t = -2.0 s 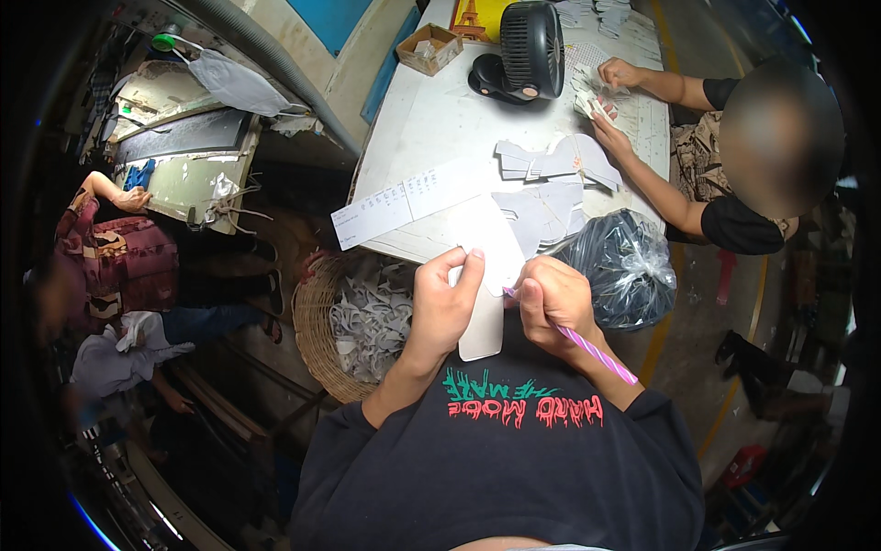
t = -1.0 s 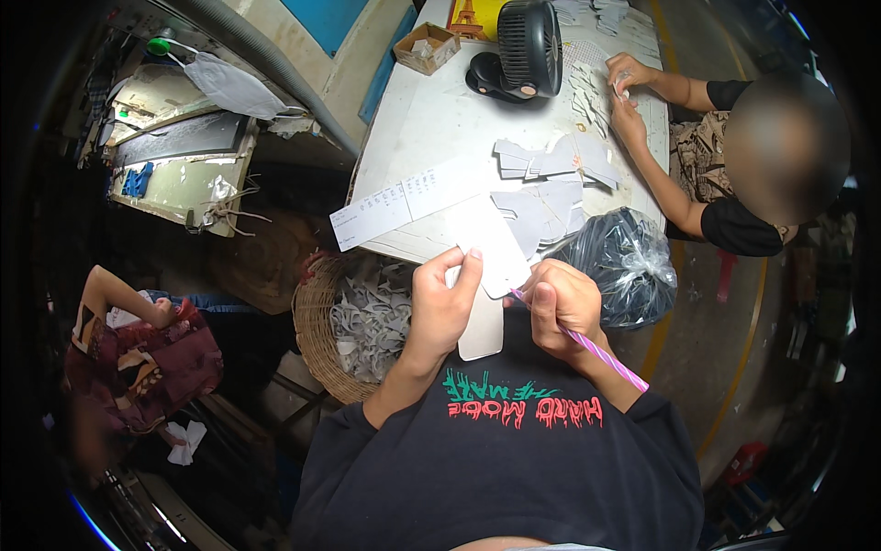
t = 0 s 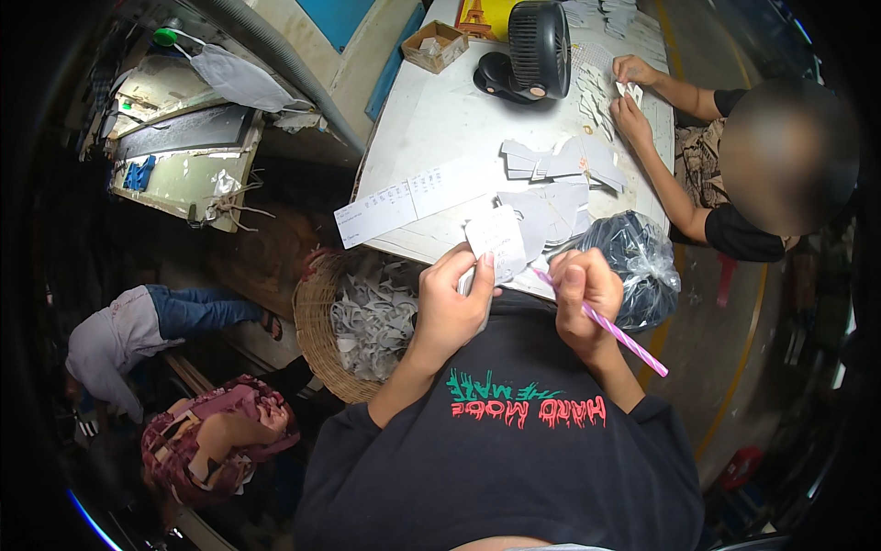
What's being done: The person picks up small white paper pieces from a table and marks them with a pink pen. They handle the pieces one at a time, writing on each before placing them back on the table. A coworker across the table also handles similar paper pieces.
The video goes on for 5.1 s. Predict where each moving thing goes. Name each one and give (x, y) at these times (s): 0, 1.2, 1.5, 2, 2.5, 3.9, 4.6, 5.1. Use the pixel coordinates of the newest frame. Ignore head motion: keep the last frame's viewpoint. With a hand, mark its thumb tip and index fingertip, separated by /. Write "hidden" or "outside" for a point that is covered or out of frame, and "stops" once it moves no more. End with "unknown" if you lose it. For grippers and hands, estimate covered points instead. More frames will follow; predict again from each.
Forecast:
pink striped pen: (599, 320) (498, 203) (464, 184) (460, 194) (458, 195) (481, 174) (453, 260) (518, 354)
small white paper tag: (497, 244) (383, 219) (384, 220) (386, 221) (386, 221) (382, 221) (365, 282) (411, 362)
gray rounded paper cards: (471, 292) (404, 259) (406, 256) (409, 257) (410, 256) (407, 256) (398, 336) (453, 423)
left hand: (490, 255)/(495, 262) (378, 220)/(391, 221) (381, 221)/(392, 221) (383, 222)/(395, 225) (384, 223)/(394, 222) (382, 223)/(394, 225) (362, 291)/(372, 300) (408, 376)/(426, 399)
right hand: (563, 265)/(562, 279) (456, 185)/(462, 198) (435, 170)/(439, 189) (435, 177)/(439, 192) (433, 179)/(438, 194) (451, 154)/(449, 172) (417, 237)/(408, 265) (483, 339)/(462, 356)

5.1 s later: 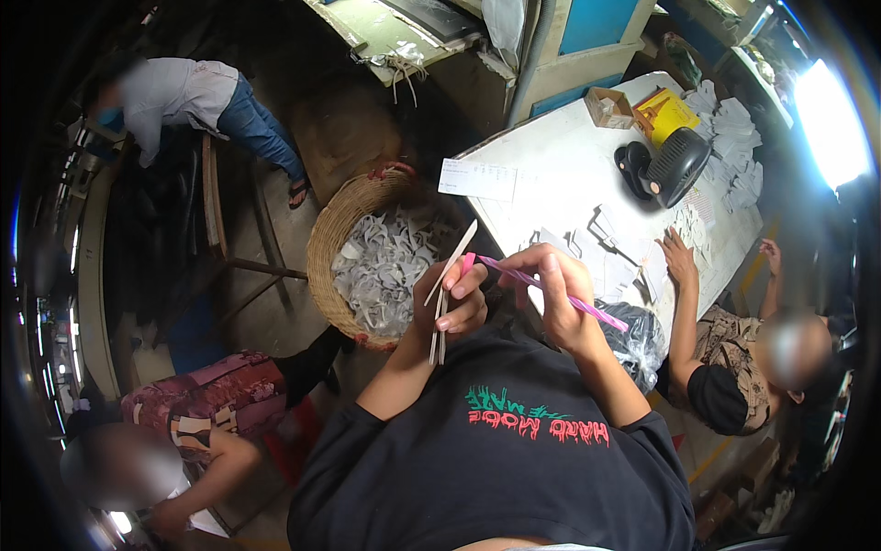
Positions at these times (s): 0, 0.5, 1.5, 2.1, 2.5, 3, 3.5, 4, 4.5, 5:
pink striped pen: (553, 292) (537, 408) (581, 362) (556, 354) (645, 347) (624, 333) (624, 347) (663, 342) stops
small white paper tag: (457, 251) (451, 330) (444, 345) (468, 324) (578, 323) (599, 308) (589, 313) (636, 308) (626, 307) (624, 311)
gray rounded paper cards: (439, 328) (463, 405) (480, 394) (535, 374) (616, 362) (595, 358) (596, 364) (632, 352) (628, 354) (625, 355)
left hand: (440, 262)/(443, 286) (437, 344)/(461, 329) (437, 358)/(463, 349) (458, 335)/(473, 326) (571, 321)/(576, 317) (592, 312)/(597, 305) (567, 315)/(576, 307) (444, 366)/(447, 367) (461, 389)/(452, 375) (453, 370)/(442, 363)
right hand: (547, 254)/(508, 269) (524, 388)/(504, 376) (542, 339)/(524, 339) (544, 379)/(544, 366) (632, 351)/(615, 350) (611, 345)/(595, 335) (613, 353)/(601, 352) (644, 342)/(635, 341) (641, 342)/(631, 343) (638, 344)/(628, 345)

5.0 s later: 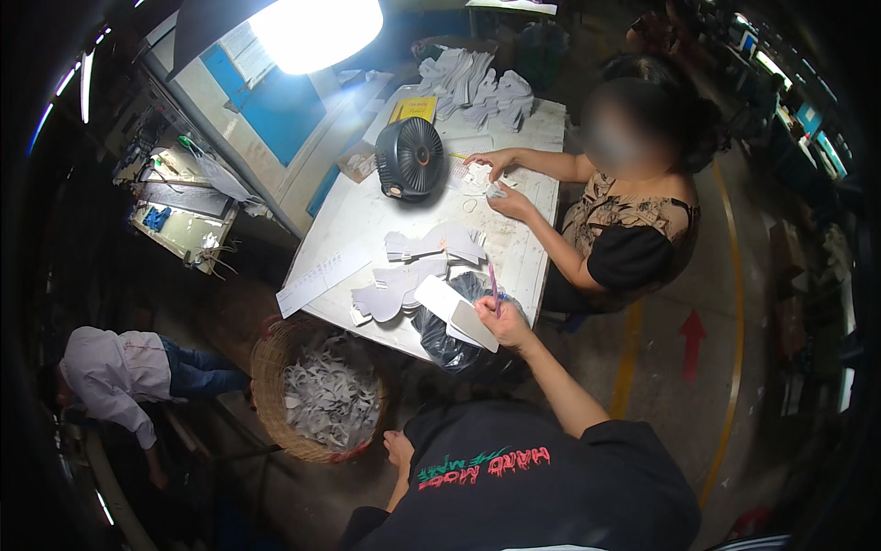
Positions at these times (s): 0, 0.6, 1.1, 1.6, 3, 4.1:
left hand: (403, 431)/(394, 432) (410, 437)/(408, 435) (414, 438)/(414, 438) (419, 441)/(416, 437) (409, 455)/(420, 450) (369, 441)/(349, 368)

